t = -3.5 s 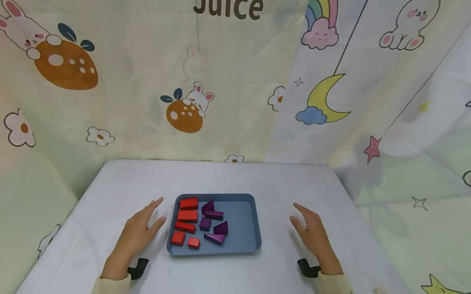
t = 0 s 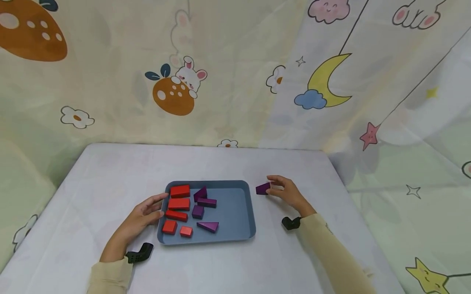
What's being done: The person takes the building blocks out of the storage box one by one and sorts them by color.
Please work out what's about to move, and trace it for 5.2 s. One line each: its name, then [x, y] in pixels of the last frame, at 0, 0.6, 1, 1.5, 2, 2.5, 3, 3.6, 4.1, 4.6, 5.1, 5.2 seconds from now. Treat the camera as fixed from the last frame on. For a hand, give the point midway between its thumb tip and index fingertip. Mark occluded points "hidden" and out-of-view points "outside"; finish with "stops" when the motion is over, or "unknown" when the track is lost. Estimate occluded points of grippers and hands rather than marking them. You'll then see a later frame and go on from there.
long purple wedge block: [210, 226] [210, 226] [210, 226] [210, 226] [209, 225] [221, 220] [252, 202] [277, 188] [285, 186] [282, 188] stops
right hand: [269, 184] [255, 188] [238, 200] [217, 216] [209, 228] [223, 223] [256, 204] [281, 189] [288, 186] [285, 188] [279, 182] [273, 181]

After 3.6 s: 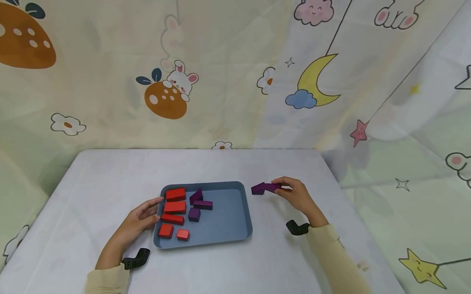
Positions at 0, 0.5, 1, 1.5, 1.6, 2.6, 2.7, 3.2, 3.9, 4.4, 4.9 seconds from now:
purple rectangular bar block: [203, 205] [203, 205] [203, 205] [203, 205] [203, 205] [203, 205] [203, 205] [202, 204] [215, 198] [233, 188] [258, 183]
right hand: [276, 188] [282, 185] [280, 187] [273, 181] [267, 180] [224, 191] [219, 192] [207, 205] [220, 198] [239, 189] [263, 183]

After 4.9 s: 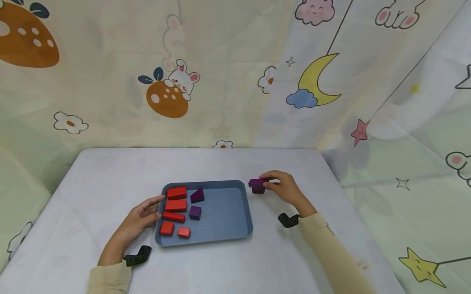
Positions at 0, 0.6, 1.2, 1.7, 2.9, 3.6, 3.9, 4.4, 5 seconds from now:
purple rectangular bar block: [258, 182] [289, 179] [295, 182] stops
purple angled block: [198, 195] [198, 195] [198, 195] [198, 195] [198, 195] [198, 195] [198, 195] [198, 195] [220, 186]
right hand: [264, 182] [294, 179] [300, 182] [300, 184] [249, 176] [217, 186] [207, 191] [201, 194] [223, 184]

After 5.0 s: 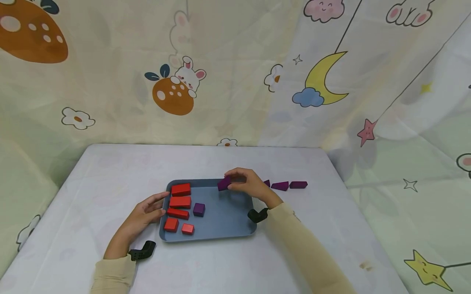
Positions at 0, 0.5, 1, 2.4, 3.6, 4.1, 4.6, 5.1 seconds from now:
purple angled block: [224, 184] [250, 178] [282, 176] [315, 183] hidden [315, 184] stops
right hand: [227, 182] [255, 176] [287, 174] [321, 182] [290, 174] [252, 183] [221, 194] [202, 206]

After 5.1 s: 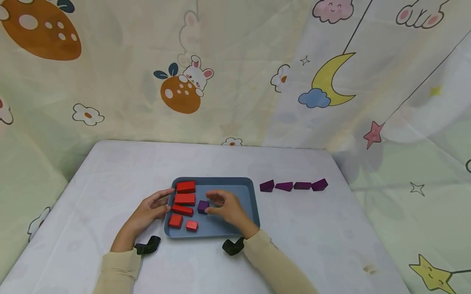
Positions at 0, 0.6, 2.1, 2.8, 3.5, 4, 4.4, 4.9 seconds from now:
purple cube block: [203, 207] [207, 207] [313, 181] [336, 178] [333, 184] stops
right hand: [207, 204] [208, 207] [318, 179] [341, 177] [337, 183] [334, 173] [310, 174] [271, 185]

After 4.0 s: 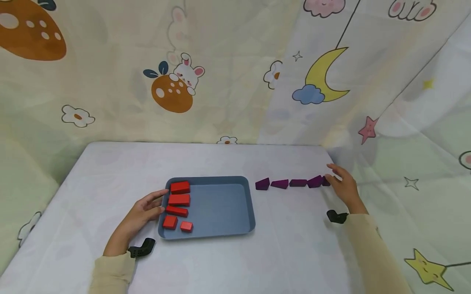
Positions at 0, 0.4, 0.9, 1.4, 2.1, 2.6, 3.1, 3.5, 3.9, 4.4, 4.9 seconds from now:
small red block: [187, 226] [187, 226] [187, 226] [187, 226] [186, 226] [196, 217] [237, 200] [261, 192] [265, 196] stops
right hand: [329, 169] [305, 172] [265, 183] [226, 198] [187, 226] [194, 220] [239, 201] [264, 194] [268, 196] [267, 194] [231, 202]

